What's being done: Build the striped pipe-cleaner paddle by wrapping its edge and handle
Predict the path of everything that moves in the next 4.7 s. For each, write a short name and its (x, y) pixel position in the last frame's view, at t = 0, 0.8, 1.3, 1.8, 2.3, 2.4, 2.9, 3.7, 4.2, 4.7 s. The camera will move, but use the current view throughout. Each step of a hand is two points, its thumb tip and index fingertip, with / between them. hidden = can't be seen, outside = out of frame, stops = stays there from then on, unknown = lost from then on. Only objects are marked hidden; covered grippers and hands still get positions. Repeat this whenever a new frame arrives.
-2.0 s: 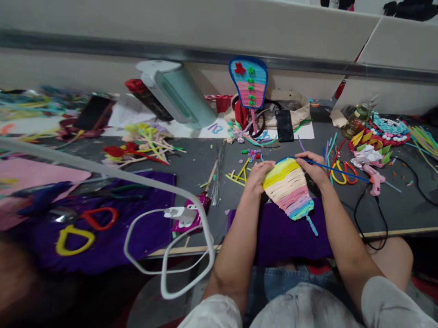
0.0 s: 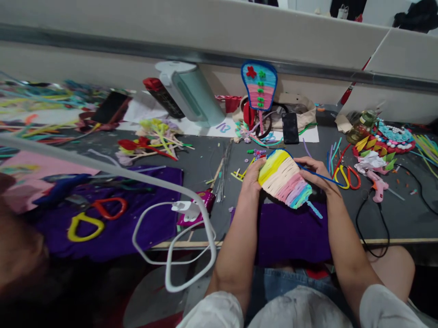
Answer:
striped pipe-cleaner paddle: (285, 179) (287, 187) (288, 192) (287, 194) (287, 194) (288, 193) stops
dark blue pipe cleaner: (322, 177) (303, 173) (308, 183) (304, 186) (303, 187) (303, 186) (303, 187) (306, 185) (313, 185) (311, 202)
right hand: (299, 173)/(294, 161) (299, 171)/(298, 159) (299, 167)/(297, 163) (297, 164)/(292, 163) (296, 163)/(290, 162) (296, 163)/(291, 161) (297, 163)/(291, 161) (299, 161)/(295, 158) (304, 158)/(302, 156) (306, 163)/(305, 166)

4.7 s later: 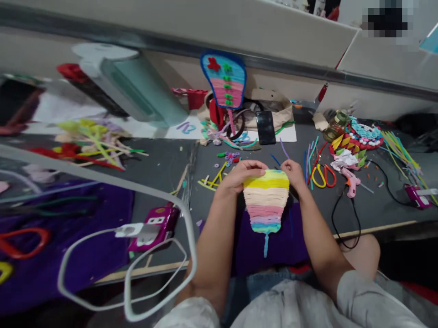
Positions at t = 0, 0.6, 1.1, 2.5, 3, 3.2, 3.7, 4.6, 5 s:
striped pipe-cleaner paddle: (266, 200) (265, 199) (267, 199) (264, 196) (263, 195) (263, 194) (263, 190) (254, 149) (247, 147)
left hand: (266, 174)/(266, 170) (265, 174)/(264, 169) (267, 174)/(266, 170) (260, 168)/(262, 166) (258, 167)/(261, 170) (258, 166)/(260, 169) (255, 161)/(258, 162) (250, 156)/(257, 154) (243, 153)/(251, 150)
right hand: (282, 167)/(282, 170) (344, 180)/(346, 182) (354, 190)/(356, 190) (272, 166)/(273, 168) (269, 163)/(275, 170) (274, 160)/(278, 169) (275, 163)/(277, 169) (266, 164)/(269, 169) (260, 168)/(263, 171)

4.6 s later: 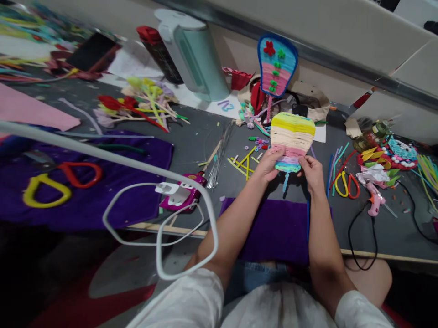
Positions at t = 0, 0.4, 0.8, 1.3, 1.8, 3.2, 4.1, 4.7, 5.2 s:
striped pipe-cleaner paddle: (292, 140) (286, 137) (289, 134) (293, 131) (294, 128) (277, 121) (290, 132) (290, 131) (293, 134)
left hand: (288, 146)/(292, 146) (282, 142)/(287, 141) (285, 148)/(289, 143) (290, 153)/(289, 146) (292, 150)/(288, 148) (278, 140)/(276, 138) (292, 158)/(288, 148) (292, 158)/(288, 147) (295, 159)/(292, 152)
right hand: (299, 158)/(299, 163) (293, 161)/(293, 164) (289, 161)/(290, 164) (284, 165)/(285, 166) (282, 171)/(282, 172) (304, 156)/(302, 154) (297, 160)/(293, 158) (298, 159)/(295, 159) (301, 160)/(294, 159)

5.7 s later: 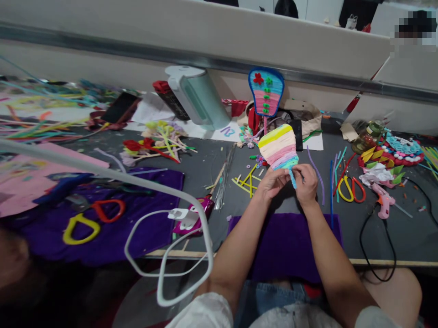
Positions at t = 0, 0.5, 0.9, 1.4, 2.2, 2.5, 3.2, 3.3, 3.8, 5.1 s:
striped pipe-cleaner paddle: (279, 147) (275, 143) (270, 143) (253, 139) (270, 144) (268, 144) (248, 144) (256, 143) (269, 144) (284, 136)
left hand: (290, 172)/(288, 161) (290, 172)/(287, 161) (289, 169)/(285, 160) (285, 165)/(279, 166) (289, 175)/(286, 165) (290, 176)/(287, 169) (281, 164)/(276, 163) (281, 164)/(276, 161) (289, 173)/(286, 164) (294, 176)/(290, 168)
right hand: (296, 170)/(291, 170) (295, 169)/(292, 170) (291, 169)/(292, 170) (284, 173)/(285, 174) (300, 168)/(296, 170) (296, 168)/(293, 170) (282, 173)/(278, 175) (283, 175)/(279, 178) (300, 168)/(294, 169) (294, 166)/(296, 168)

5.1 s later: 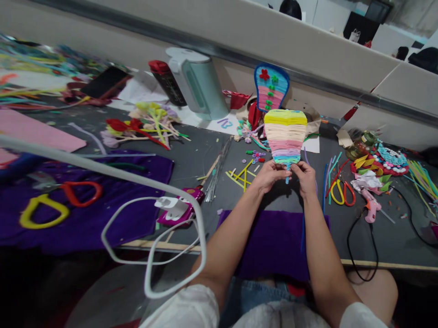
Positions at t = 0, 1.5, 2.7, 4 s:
striped pipe-cleaner paddle: (285, 136) (306, 140) (302, 132) (304, 134)
left hand: (291, 175)/(288, 167) (291, 165)/(287, 168) stops

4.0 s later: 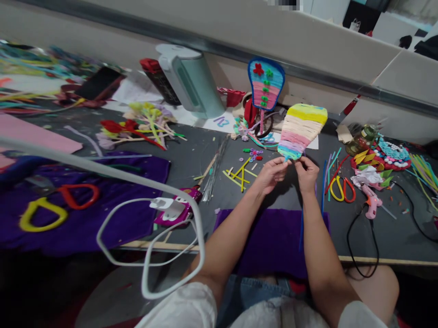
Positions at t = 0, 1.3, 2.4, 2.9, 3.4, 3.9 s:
striped pipe-cleaner paddle: (300, 130) (304, 140) (296, 134) (289, 134) (300, 141) (294, 148)
right hand: (296, 161)/(293, 160) (295, 160)/(293, 159) (296, 161)/(293, 158) (292, 162)/(289, 159) (291, 164)/(288, 160) (287, 166)/(285, 162)

